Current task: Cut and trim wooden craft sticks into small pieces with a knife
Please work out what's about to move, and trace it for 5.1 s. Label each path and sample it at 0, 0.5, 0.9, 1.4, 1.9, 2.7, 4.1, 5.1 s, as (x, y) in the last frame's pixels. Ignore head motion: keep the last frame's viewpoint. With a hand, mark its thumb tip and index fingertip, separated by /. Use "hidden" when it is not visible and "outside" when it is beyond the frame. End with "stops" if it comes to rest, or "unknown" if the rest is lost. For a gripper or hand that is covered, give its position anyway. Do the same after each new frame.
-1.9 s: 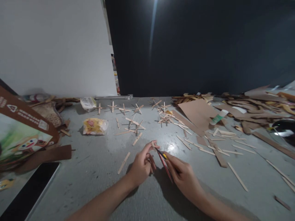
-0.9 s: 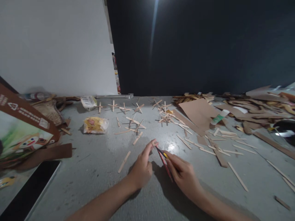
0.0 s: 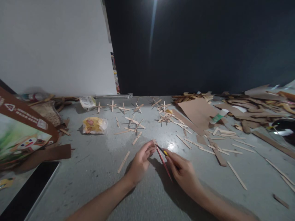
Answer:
yellow utility knife: (166, 154) (165, 154) (165, 155) (166, 155) (170, 157) (165, 157) (160, 158) (156, 152)
short wooden craft stick: (154, 144) (155, 146) (154, 145) (155, 146) (156, 144) (153, 147) (149, 147) (144, 145)
left hand: (149, 165)/(155, 143) (148, 167)/(156, 145) (148, 167)/(156, 144) (149, 163)/(157, 145) (148, 163)/(160, 145) (153, 157)/(150, 143) (149, 153)/(149, 146) (146, 152)/(144, 143)
right hand: (168, 158)/(160, 152) (167, 160)/(159, 152) (167, 159)/(159, 156) (166, 159)/(158, 154) (171, 161)/(164, 152) (167, 160)/(159, 152) (162, 163)/(154, 159) (157, 154)/(157, 163)

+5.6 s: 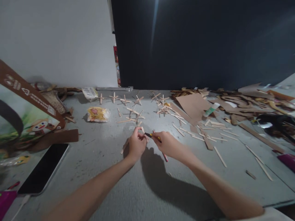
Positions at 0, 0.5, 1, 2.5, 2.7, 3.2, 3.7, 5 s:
yellow utility knife: (154, 137) (156, 138) (155, 136) (161, 131) (163, 129) (165, 130) (166, 131) (163, 132)
short wooden craft stick: (143, 131) (145, 132) (146, 134) (146, 134) (147, 133) (150, 137) (149, 135) hidden
left hand: (145, 137)/(144, 130) (146, 138)/(145, 130) (152, 140)/(147, 136) (144, 136)/(143, 130) (148, 139)/(145, 131) (140, 138)/(146, 140) (150, 144)/(152, 140) (153, 148)/(150, 139)
right hand: (154, 139)/(153, 146) (157, 138)/(155, 143) (157, 137)/(151, 135) (161, 133)/(158, 132) (163, 131)/(161, 131) (165, 133)/(162, 132) (166, 133)/(164, 133) (163, 133)/(160, 134)

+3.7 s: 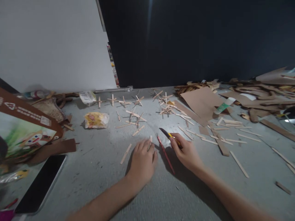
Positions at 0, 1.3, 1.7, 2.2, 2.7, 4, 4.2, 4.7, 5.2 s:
yellow utility knife: (171, 136) (167, 138) (168, 137) (168, 137) (166, 144) (165, 147) (165, 147) (162, 143) (162, 141)
left hand: (153, 151)/(155, 146) (156, 155)/(152, 144) (155, 165)/(154, 152) (154, 153)/(157, 144) (154, 156)/(159, 146) (155, 156)/(159, 146) (155, 156)/(160, 146) (156, 159)/(162, 147) (146, 149)/(148, 138)
right hand: (170, 139)/(168, 137) (167, 140)/(163, 139) (168, 140)/(165, 139) (168, 140)/(162, 132) (169, 147)/(159, 141) (170, 149)/(160, 139) (169, 148)/(159, 140) (166, 144)/(163, 145) (164, 141)/(157, 141)

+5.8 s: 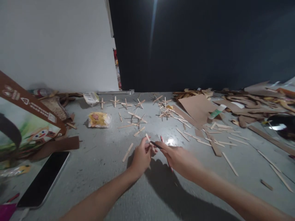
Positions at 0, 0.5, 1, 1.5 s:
right hand: (164, 152)/(156, 148) (164, 151)/(158, 147) (161, 150)/(159, 153) (162, 153)/(160, 155)

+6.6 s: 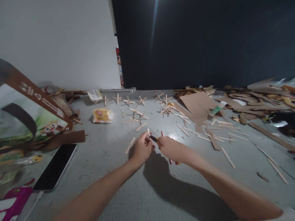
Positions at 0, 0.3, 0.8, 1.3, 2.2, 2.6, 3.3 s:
yellow utility knife: (158, 142) (157, 143) (162, 145) (164, 141) (165, 142) (165, 141) (165, 135)
short wooden craft stick: (149, 133) (148, 133) (153, 137) (156, 135) (157, 137) (155, 134) (151, 130)
left hand: (153, 141)/(153, 135) (152, 140)/(149, 129) (155, 142)/(157, 130) (158, 141)/(156, 128) (159, 140)/(160, 130) (157, 141)/(161, 130) (157, 134)/(152, 134)
right hand: (160, 146)/(160, 151) (161, 149)/(157, 150) (170, 151)/(167, 151) (173, 149)/(170, 154) (174, 150)/(171, 152) (176, 148)/(171, 150) (163, 136)/(164, 140)

